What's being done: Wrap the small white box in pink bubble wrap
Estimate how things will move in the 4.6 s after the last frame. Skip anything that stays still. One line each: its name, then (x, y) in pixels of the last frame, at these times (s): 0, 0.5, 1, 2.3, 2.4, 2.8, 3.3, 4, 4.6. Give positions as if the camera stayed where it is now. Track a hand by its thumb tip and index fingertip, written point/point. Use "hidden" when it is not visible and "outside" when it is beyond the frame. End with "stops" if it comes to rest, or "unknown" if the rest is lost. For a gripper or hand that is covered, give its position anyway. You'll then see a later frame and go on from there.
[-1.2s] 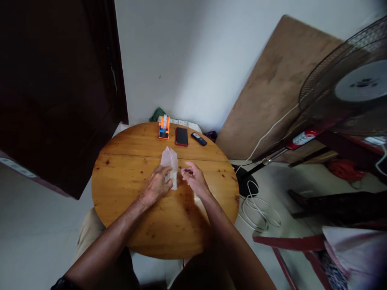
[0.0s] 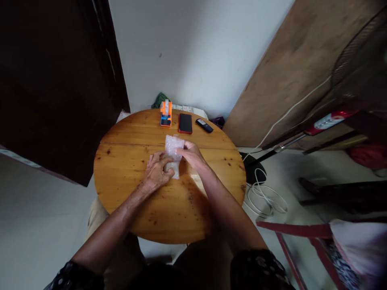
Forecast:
pink bubble wrap with small white box: (174, 155) (174, 168) (172, 175) (171, 167) stops
left hand: (170, 169)/(172, 161) (167, 169)/(170, 154) (162, 178)/(173, 166) (173, 167)/(167, 148) (172, 166)/(167, 148) (172, 161)/(168, 146) (170, 161)/(168, 150) (152, 150)/(150, 147) (165, 162)/(163, 157)
right hand: (174, 150)/(174, 146) (177, 170)/(174, 169) (179, 179)/(169, 172) (171, 151)/(170, 156) (171, 153)/(169, 157) (175, 160)/(167, 159) (175, 169)/(169, 161) (189, 163)/(189, 157) (177, 166)/(174, 157)

